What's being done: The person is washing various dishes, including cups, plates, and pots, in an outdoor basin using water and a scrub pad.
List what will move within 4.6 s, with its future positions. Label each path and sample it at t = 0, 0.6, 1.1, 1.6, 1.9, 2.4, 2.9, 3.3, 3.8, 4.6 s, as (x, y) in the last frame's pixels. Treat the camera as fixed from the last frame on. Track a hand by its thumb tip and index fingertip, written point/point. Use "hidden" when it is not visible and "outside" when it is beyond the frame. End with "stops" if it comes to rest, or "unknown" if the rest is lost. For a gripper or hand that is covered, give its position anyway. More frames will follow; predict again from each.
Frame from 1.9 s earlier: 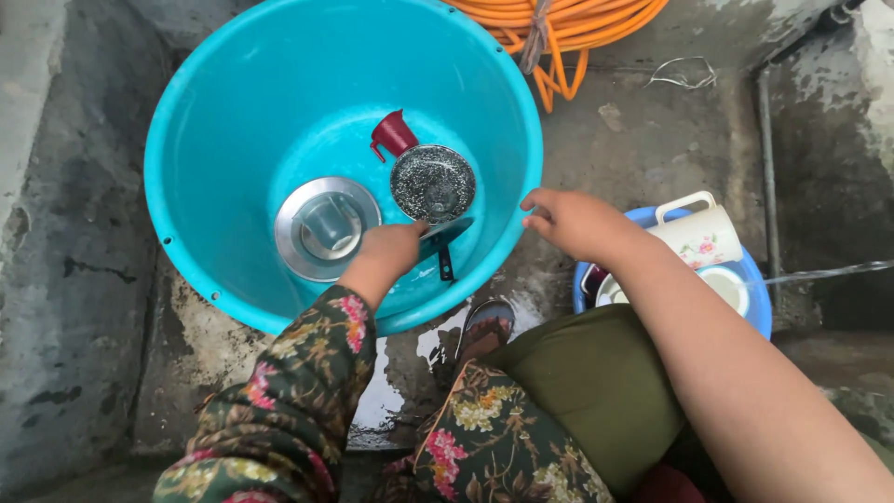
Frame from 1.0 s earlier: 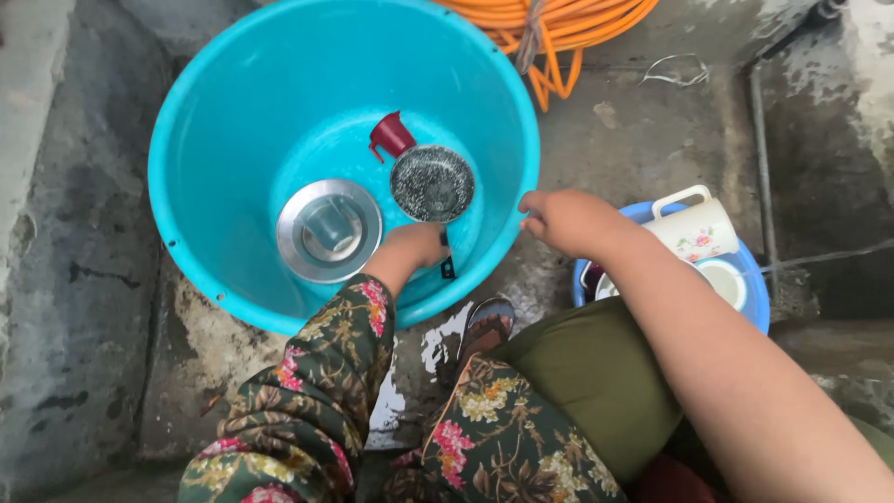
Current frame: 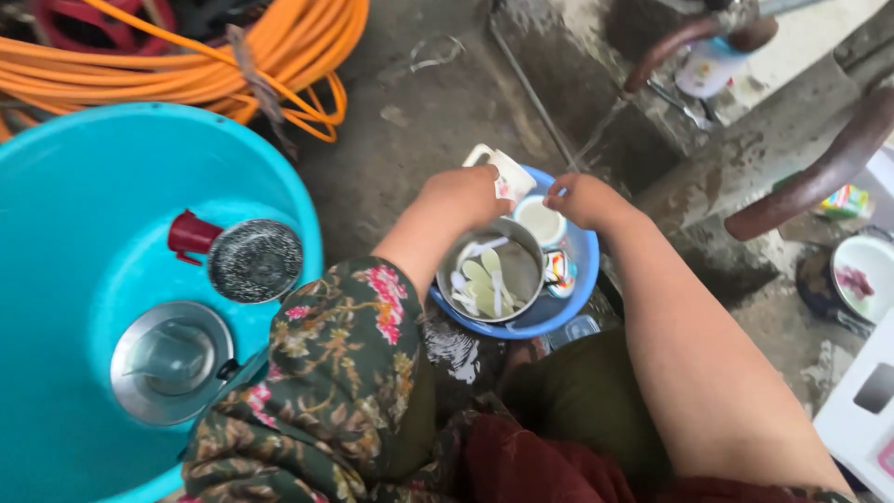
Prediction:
bunch of white plastic spoons: (482, 284) (482, 284) (482, 284) (482, 284) (482, 284) (464, 286) (477, 276) (512, 256) (576, 176) (588, 143)
left hand: (510, 207)/(493, 178) (524, 192)/(512, 178) (529, 187)/(521, 176) (531, 191)/(520, 190) (525, 184)/(517, 175) (527, 183)/(519, 173) (537, 185)/(529, 175) (540, 178)/(532, 173) (535, 125)/(485, 105) (580, 154)/(566, 144)
right hand: (546, 204)/(552, 198) (566, 187)/(558, 191) (522, 215)/(526, 221) (496, 243)/(491, 235) (470, 294)/(476, 253) (457, 319)/(457, 279) (471, 306)/(471, 280) (487, 270)/(475, 258) (554, 181)/(540, 163) (584, 124)/(586, 123)

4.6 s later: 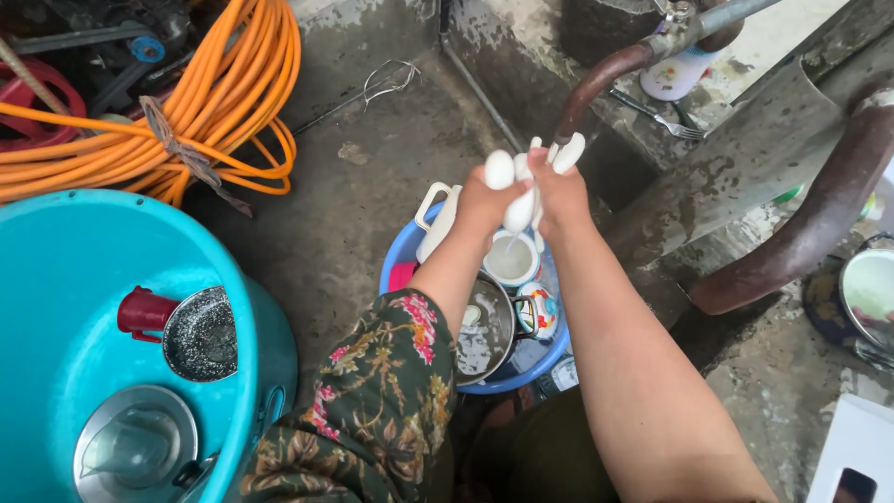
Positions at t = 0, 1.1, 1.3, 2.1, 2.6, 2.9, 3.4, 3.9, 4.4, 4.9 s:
bunch of white plastic spoons: (525, 184) (539, 177) (539, 178) (532, 168) (544, 169) (540, 164) (516, 170) (503, 184) (521, 188) (503, 182)
left hand: (533, 186)/(519, 175) (546, 177)/(538, 138) (562, 171)/(536, 138) (517, 153)/(525, 161) (529, 157)/(533, 152) (499, 155)/(527, 152) (518, 142)/(510, 152) (496, 150)/(520, 149) (540, 174)/(543, 174) (527, 163)/(524, 148)
right hand: (535, 153)/(538, 151) (551, 166)/(548, 156) (562, 164)/(548, 163) (518, 165)/(518, 164) (548, 156)/(545, 157) (565, 147)/(559, 150) (515, 175)/(524, 160) (551, 161)/(538, 157) (576, 137)/(564, 118) (532, 157)/(542, 124)

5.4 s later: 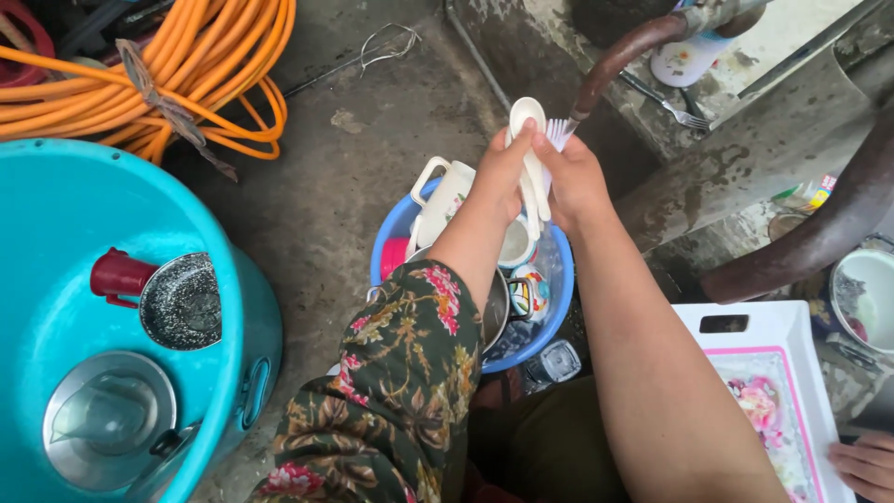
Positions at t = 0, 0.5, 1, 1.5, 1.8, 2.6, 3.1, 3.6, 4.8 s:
bunch of white plastic spoons: (534, 151) (565, 156) (554, 153) (560, 157) (544, 164) (543, 153) (330, 144) (258, 308) hidden
left hand: (531, 122)/(534, 122) (562, 149)/(560, 136) (550, 129)/(546, 131) (573, 135)/(558, 127) (553, 134)/(546, 132) (562, 132)/(554, 125) (338, 122)/(312, 118) (249, 284)/(242, 281) (462, 137)/(457, 133)
right hand: (542, 133)/(532, 128) (581, 146)/(567, 136) (563, 147)/(557, 130) (582, 141)/(583, 132) (560, 140)/(551, 138) (561, 134)/(550, 130) (389, 155)/(396, 143) (311, 211)/(321, 203) (577, 153)/(564, 148)

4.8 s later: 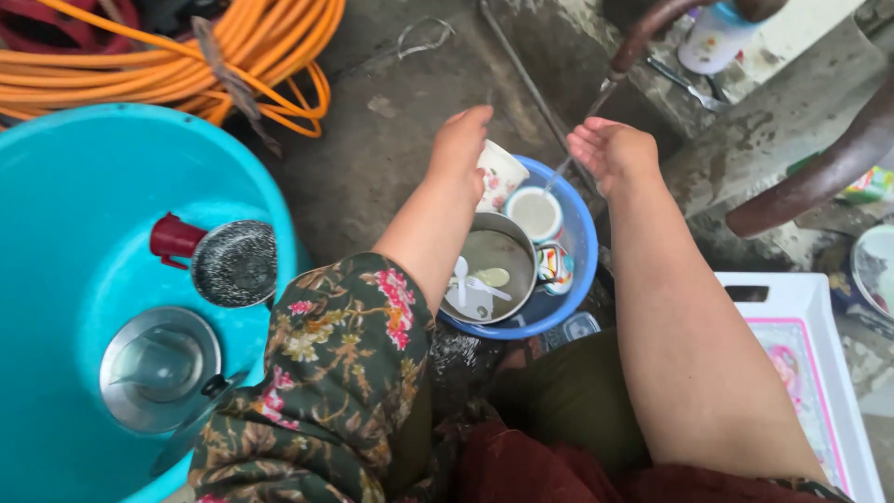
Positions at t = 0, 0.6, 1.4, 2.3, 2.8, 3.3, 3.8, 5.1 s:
small bunch of white plastic spoons and fork: (478, 284) (478, 284) hidden (589, 107) (561, 91) (581, 85) (581, 96) (583, 95)
left hand: (488, 108)/(481, 106) (522, 96)/(517, 97) (513, 85)/(513, 86) (573, 126)/(574, 128) (559, 104)/(558, 94) (583, 93)/(580, 88) (588, 65)/(569, 93) (600, 75)/(602, 80)
right hand: (601, 125)/(589, 121) (471, 235)/(464, 224) (466, 268)/(454, 255) (600, 106)/(616, 84) (595, 90)/(590, 88) (598, 75)/(589, 88) (597, 65)/(594, 74) (603, 88)/(588, 106)

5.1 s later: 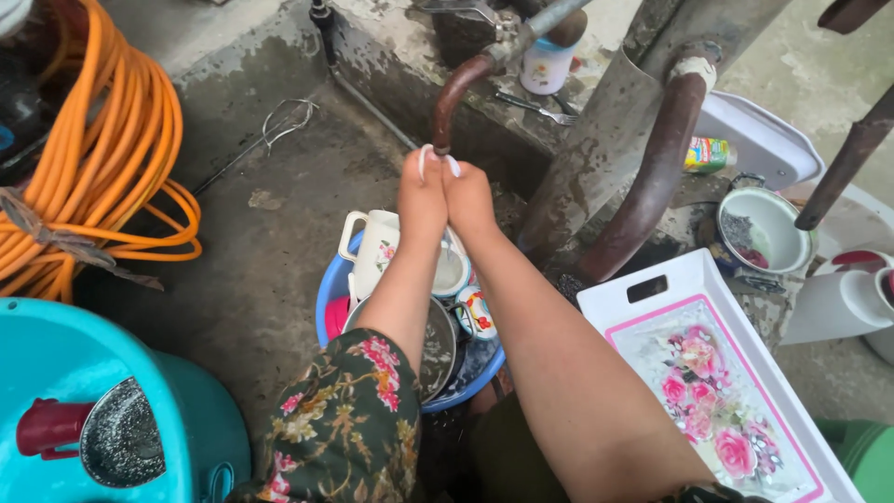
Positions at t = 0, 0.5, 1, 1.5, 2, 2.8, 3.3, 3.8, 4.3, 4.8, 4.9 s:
small bunch of white plastic spoons and fork: (437, 162) (443, 168) (471, 177) (452, 182) (448, 174) (425, 199) (417, 187) (426, 196) (423, 187) (395, 208) (355, 220)
left hand: (431, 154)/(438, 155) (440, 166)/(442, 157) (447, 177)/(452, 148) (428, 156)/(435, 151) (447, 172)/(457, 172) (433, 180)/(429, 163) (413, 162)/(424, 155) (434, 166)/(434, 160) (424, 163)/(433, 158) (410, 171)/(407, 166) (369, 192)/(365, 179)
right hand: (443, 160)/(438, 176) (435, 180)/(430, 179) (448, 181)/(457, 167) (436, 168)/(435, 170) (450, 141)/(438, 151) (428, 160)/(419, 159) (412, 161)/(415, 158) (445, 147)/(431, 168) (450, 143)/(427, 176) (415, 161)/(404, 185) (377, 174)/(372, 190)

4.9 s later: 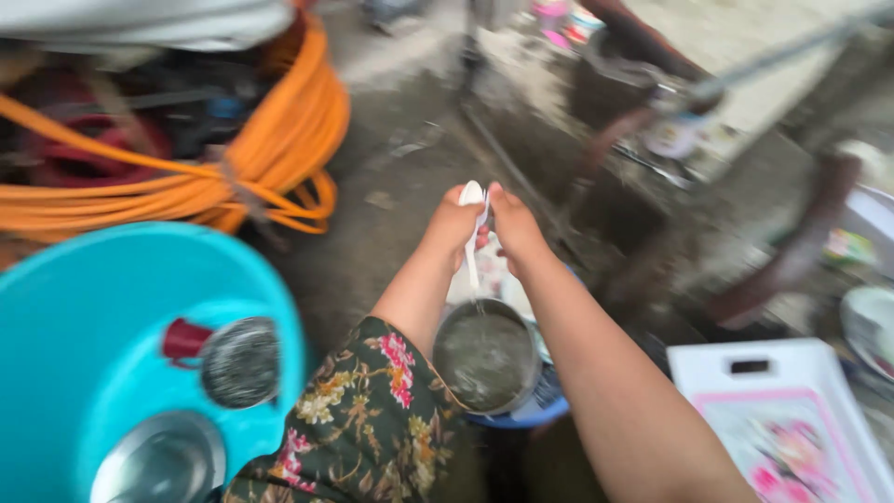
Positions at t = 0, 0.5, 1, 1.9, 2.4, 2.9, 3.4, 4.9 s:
small bunch of white plastic spoons and fork: (474, 221) (236, 331) (262, 406) (238, 418) (223, 426) stops
steel pot with side handles: (485, 356) (485, 356) (485, 356) (485, 356) (485, 356) (485, 356) (469, 337) (544, 225)
left hand: (483, 200)/(480, 189) (230, 310)/(228, 303) (228, 379)/(241, 371) (273, 233)/(278, 235) (453, 206)/(463, 212) (477, 227)/(482, 227) (485, 207)/(481, 204) (503, 211)/(512, 209)
right hand: (495, 187)/(484, 200) (245, 281)/(252, 281) (228, 316)/(252, 323) (348, 220)/(350, 231) (549, 209)/(537, 211) (529, 221)/(519, 210) (496, 312)/(509, 317) (542, 217)/(534, 226)

